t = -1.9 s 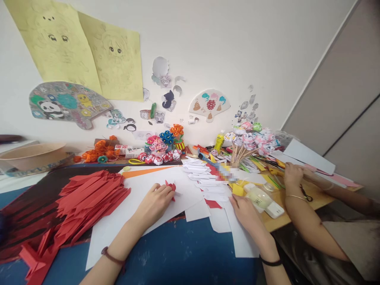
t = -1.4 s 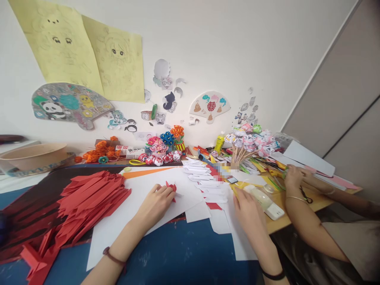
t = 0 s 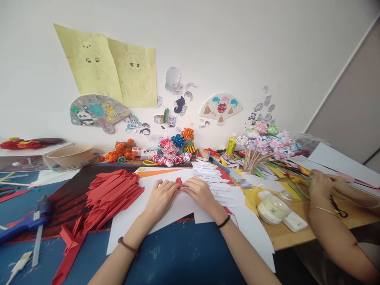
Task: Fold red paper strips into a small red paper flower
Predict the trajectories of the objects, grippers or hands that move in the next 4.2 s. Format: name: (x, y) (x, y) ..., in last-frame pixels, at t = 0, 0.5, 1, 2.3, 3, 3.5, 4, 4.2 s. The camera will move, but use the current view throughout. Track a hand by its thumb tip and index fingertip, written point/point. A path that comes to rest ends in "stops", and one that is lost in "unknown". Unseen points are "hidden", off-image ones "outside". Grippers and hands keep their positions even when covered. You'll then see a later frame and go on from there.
left hand: (178, 191)/(180, 188) (178, 191)/(181, 188) (177, 190)/(181, 187) (177, 191)/(181, 188) (176, 199)/(178, 200) (177, 197)/(180, 197) stops
right hand: (183, 189)/(181, 187) (182, 189)/(181, 187) (183, 189)/(180, 187) (184, 190)/(181, 191) (185, 195)/(181, 201) stops

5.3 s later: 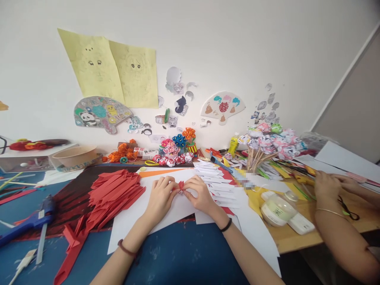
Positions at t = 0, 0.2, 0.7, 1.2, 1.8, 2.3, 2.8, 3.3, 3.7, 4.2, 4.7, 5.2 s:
right hand: (183, 191)/(182, 192) (182, 190)/(182, 192) (181, 193)/(182, 196) (179, 194)/(182, 194) (188, 193)/(186, 196) (181, 191)/(183, 190) (180, 194)/(184, 197) (179, 199)/(182, 201) (179, 199)/(184, 201) (182, 197)/(185, 202) stops

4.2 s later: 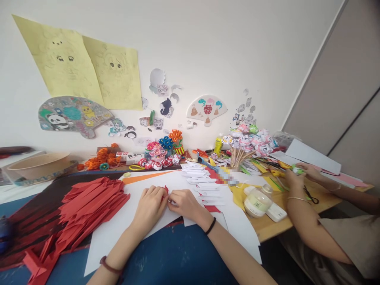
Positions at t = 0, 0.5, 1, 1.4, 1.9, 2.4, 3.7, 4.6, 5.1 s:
small red folded paper flower: (166, 191) (166, 192) (165, 197) (163, 200) (164, 197) (162, 199) (168, 190) stops
right hand: (169, 201)/(172, 205) (170, 201)/(173, 206) (170, 203)/(173, 207) (171, 206)/(173, 208) (168, 207)/(173, 210) (169, 207)/(173, 211) (175, 191)/(171, 189) (172, 196)/(168, 192) (173, 199)/(171, 202)

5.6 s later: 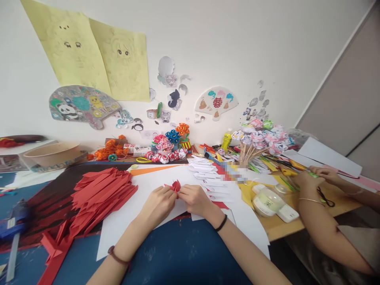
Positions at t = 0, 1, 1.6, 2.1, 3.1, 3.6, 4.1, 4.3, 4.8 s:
light blue pen: hidden hidden hidden hidden hidden hidden (278, 198) (272, 218) (247, 211)
left hand: (175, 196)/(173, 202) (174, 190)/(173, 192) (174, 190)/(174, 193) (173, 188)/(172, 192) (177, 191)/(174, 193) stops
right hand: (186, 196)/(183, 202) (179, 191)/(182, 192) (177, 195)/(181, 198) (178, 195)/(182, 201) (242, 180)/(242, 181) (243, 177)/(242, 173) (267, 185)/(266, 177) (257, 200)/(258, 197) (256, 204)/(250, 196)

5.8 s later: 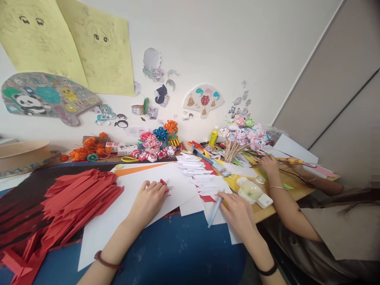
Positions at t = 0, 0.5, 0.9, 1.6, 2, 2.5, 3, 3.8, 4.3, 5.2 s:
light blue pen: (214, 211) (247, 197) (253, 198) (246, 203) (247, 198) (244, 199) (245, 199) (243, 198) (243, 198) (240, 195)
yellow paper strip: (232, 199) (226, 206) (225, 210) stops
right hand: (225, 201)/(219, 196) (230, 189)/(228, 187) (229, 192)/(235, 203) (229, 198)/(234, 207) (224, 198)/(229, 206) (224, 198)/(228, 206) (225, 198)/(228, 206) (225, 198)/(229, 205) (224, 198)/(228, 206) (222, 196)/(227, 203)

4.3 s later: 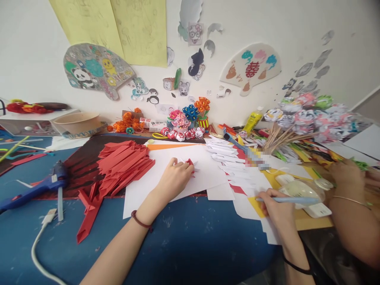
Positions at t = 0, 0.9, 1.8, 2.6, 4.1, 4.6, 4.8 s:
light blue pen: (289, 199) (286, 195) (298, 202) (296, 204) hidden hidden hidden
right hand: (260, 193)/(264, 203) (258, 189)/(264, 199) (263, 193)/(270, 203) (266, 195)/(271, 207) unknown

